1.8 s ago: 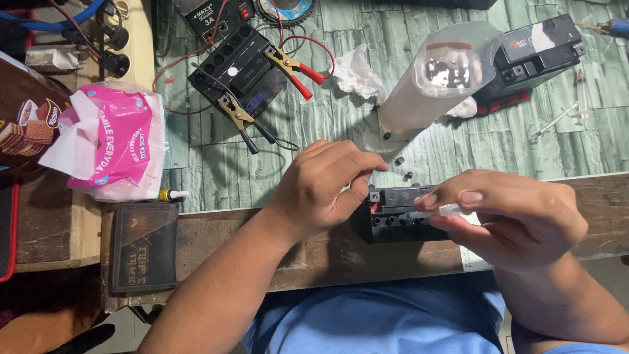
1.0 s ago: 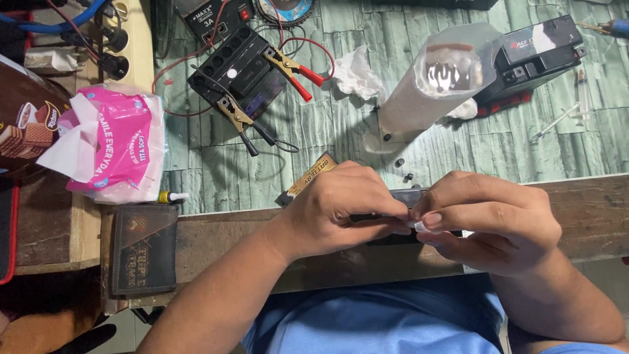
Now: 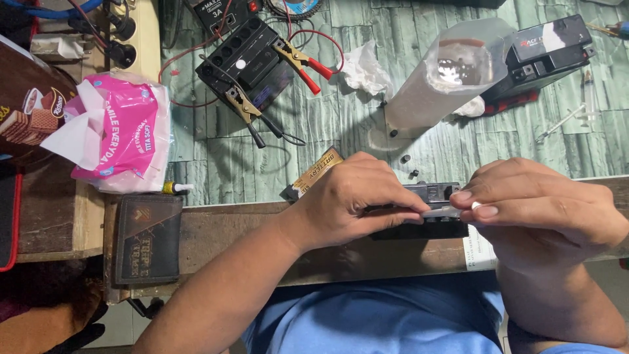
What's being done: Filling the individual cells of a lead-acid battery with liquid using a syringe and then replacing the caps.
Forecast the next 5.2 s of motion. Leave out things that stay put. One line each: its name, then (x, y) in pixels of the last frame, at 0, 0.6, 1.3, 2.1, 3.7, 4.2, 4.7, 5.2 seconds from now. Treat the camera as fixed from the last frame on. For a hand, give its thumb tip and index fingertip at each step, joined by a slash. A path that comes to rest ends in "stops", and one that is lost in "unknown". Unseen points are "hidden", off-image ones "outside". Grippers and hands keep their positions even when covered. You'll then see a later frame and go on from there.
clear syringe with white plunger: (448, 211) (458, 212) (463, 213) (465, 213) (557, 163) (613, 37) (600, 39) (600, 38)
left hand: (417, 221)/(426, 212) (416, 221)/(425, 213) (418, 223)/(427, 216) (416, 223)/(425, 216) (376, 159)/(396, 157) (380, 154)/(399, 161) (375, 149)/(396, 162) (373, 146)/(396, 162)
right hand: (459, 219)/(475, 212) (484, 213)/(506, 218) (519, 209)/(544, 222) (546, 209)/(574, 222) (593, 168)/(574, 164) outside outside/(619, 24) outside/(628, 24)

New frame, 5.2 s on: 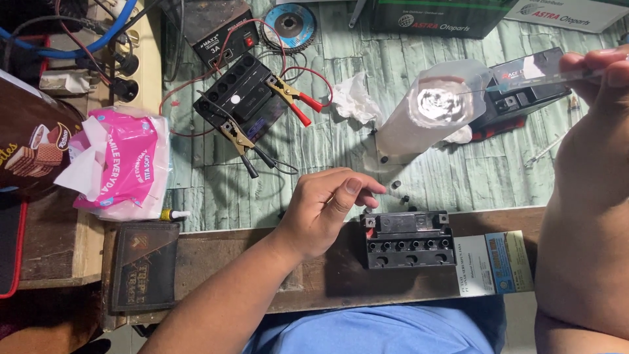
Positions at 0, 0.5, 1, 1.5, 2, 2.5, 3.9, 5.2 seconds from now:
clear syringe with white plunger: (572, 75) (562, 80) (557, 81) (579, 83) (470, 245) (461, 239) (404, 250) (399, 249)
left hand: (356, 182)/(382, 193) (354, 182)/(380, 193) (354, 182)/(380, 193) (356, 183)/(380, 192) (366, 190)/(381, 196) (370, 200)/(382, 200) (384, 249)/(392, 224) (388, 255)/(403, 231)
right hand: outside/(598, 62) (620, 65)/(593, 68) (615, 68)/(593, 70) outside/(614, 67) (506, 240)/(511, 241) (489, 236)/(497, 219) (407, 257)/(403, 239) (401, 250)/(395, 240)

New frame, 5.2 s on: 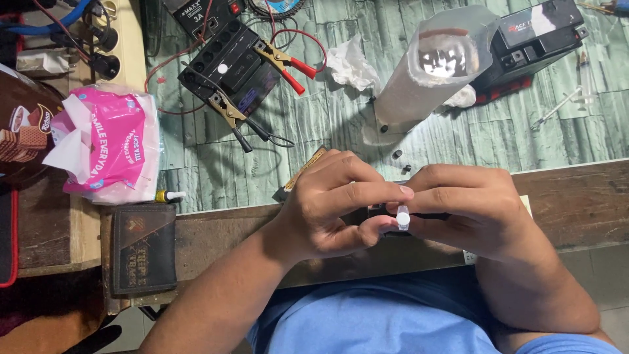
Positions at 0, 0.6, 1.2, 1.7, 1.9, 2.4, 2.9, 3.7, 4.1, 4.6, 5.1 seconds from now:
clear syringe with white plunger: (403, 216) (425, 210) (393, 215) (396, 214) (397, 215) (401, 213) (399, 213) (398, 213) (399, 213) (398, 215) (404, 217)
left hand: (391, 220)/(406, 195) (376, 196)/(392, 170) (384, 220)/(396, 193) (392, 224)/(395, 203) (394, 221)/(395, 204) (396, 218)/(401, 204) (393, 218)/(398, 200) (391, 216)/(398, 197) (387, 217)/(397, 196) (388, 222)/(397, 197) (398, 229)/(397, 197)
right hand: (405, 217)/(398, 207) (403, 222)/(414, 200) (404, 220)/(397, 211) (395, 220)/(411, 209) (396, 220)/(408, 209) (397, 222)/(411, 210) (396, 221)/(408, 210) (396, 220)/(413, 210) (397, 223)/(413, 210) (397, 223)/(413, 210) (398, 231)/(397, 195)

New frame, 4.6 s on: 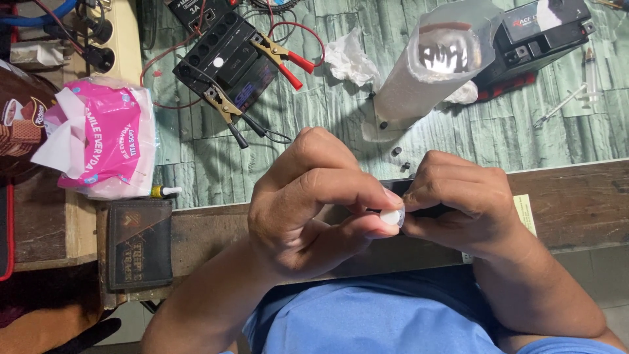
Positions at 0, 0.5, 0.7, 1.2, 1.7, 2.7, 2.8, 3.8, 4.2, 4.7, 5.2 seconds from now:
clear syringe with white plunger: (394, 215) (400, 218) (407, 218) (495, 174) outside outside outside (612, 50) (550, 200) (506, 210) (473, 213)
left hand: (382, 225)/(392, 198) (392, 232)/(392, 198) (389, 226)/(384, 191) (364, 182)/(375, 158) (366, 168)/(375, 148) (368, 169)/(375, 154) (368, 169)/(375, 154) (374, 174)/(378, 160) (392, 183)/(393, 177) (403, 190)/(401, 187) (439, 211)/(445, 200)
right hand: (394, 222)/(410, 210) (394, 231)/(394, 194) (395, 222)/(401, 183) outside/(461, 204) (561, 53)/(583, 22) outside outside outside (541, 191)/(588, 190) (497, 213)/(532, 199) (465, 220)/(488, 203)

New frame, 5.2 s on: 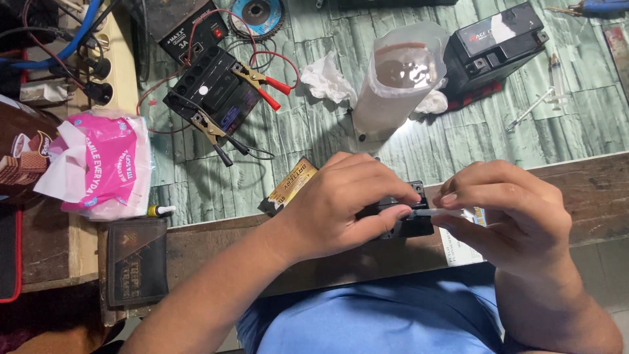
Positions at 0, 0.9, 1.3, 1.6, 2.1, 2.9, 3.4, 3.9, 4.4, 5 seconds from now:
clear syringe with white plunger: (437, 212) (457, 208) (452, 207) (454, 208) (460, 207) (468, 208) (480, 208) (483, 208) (477, 207) (482, 216)
left hand: (406, 212)/(411, 202) (429, 219)/(449, 207) (426, 216)/(442, 212) stops
right hand: (433, 220)/(450, 201) (467, 216)/(483, 200) (467, 209)/(478, 209) (472, 209)/(482, 211) (488, 205)/(501, 211) (531, 196)/(548, 215) (594, 196)/(590, 208) (600, 197)/(614, 208) (549, 217)/(585, 190) (465, 224)/(550, 155)

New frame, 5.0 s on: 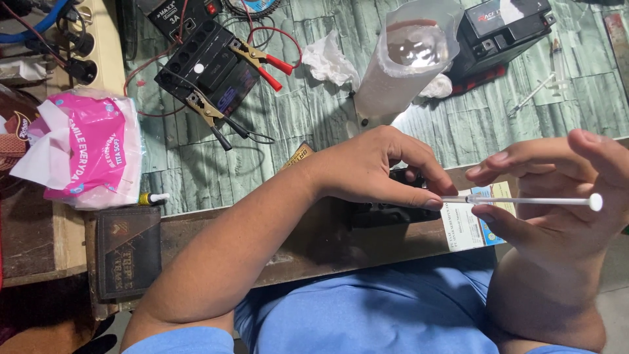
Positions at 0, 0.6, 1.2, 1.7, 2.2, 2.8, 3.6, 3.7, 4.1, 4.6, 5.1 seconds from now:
clear syringe with white plunger: (496, 200) (495, 194) (502, 193) (507, 191) (518, 184) (517, 181) (520, 181) (522, 181) (582, 112) outside outside
left hand: (437, 205)/(452, 195) (431, 141)/(411, 161) (427, 139)/(410, 163) (427, 139)/(409, 163) (427, 137)/(410, 163) (422, 137)/(409, 162) (419, 130)/(406, 159) (418, 129)/(406, 158) (365, 86)/(367, 116) (329, 73)/(334, 106) (332, 73)/(337, 108)
right hand: (475, 208)/(574, 134) (470, 206)/(557, 143) (481, 200)/(572, 138) (485, 201)/(577, 141) (500, 191)/(596, 139) (500, 184)/(506, 169) (503, 184)/(503, 176) (507, 184)/(506, 175) outside/(607, 106) outside outside

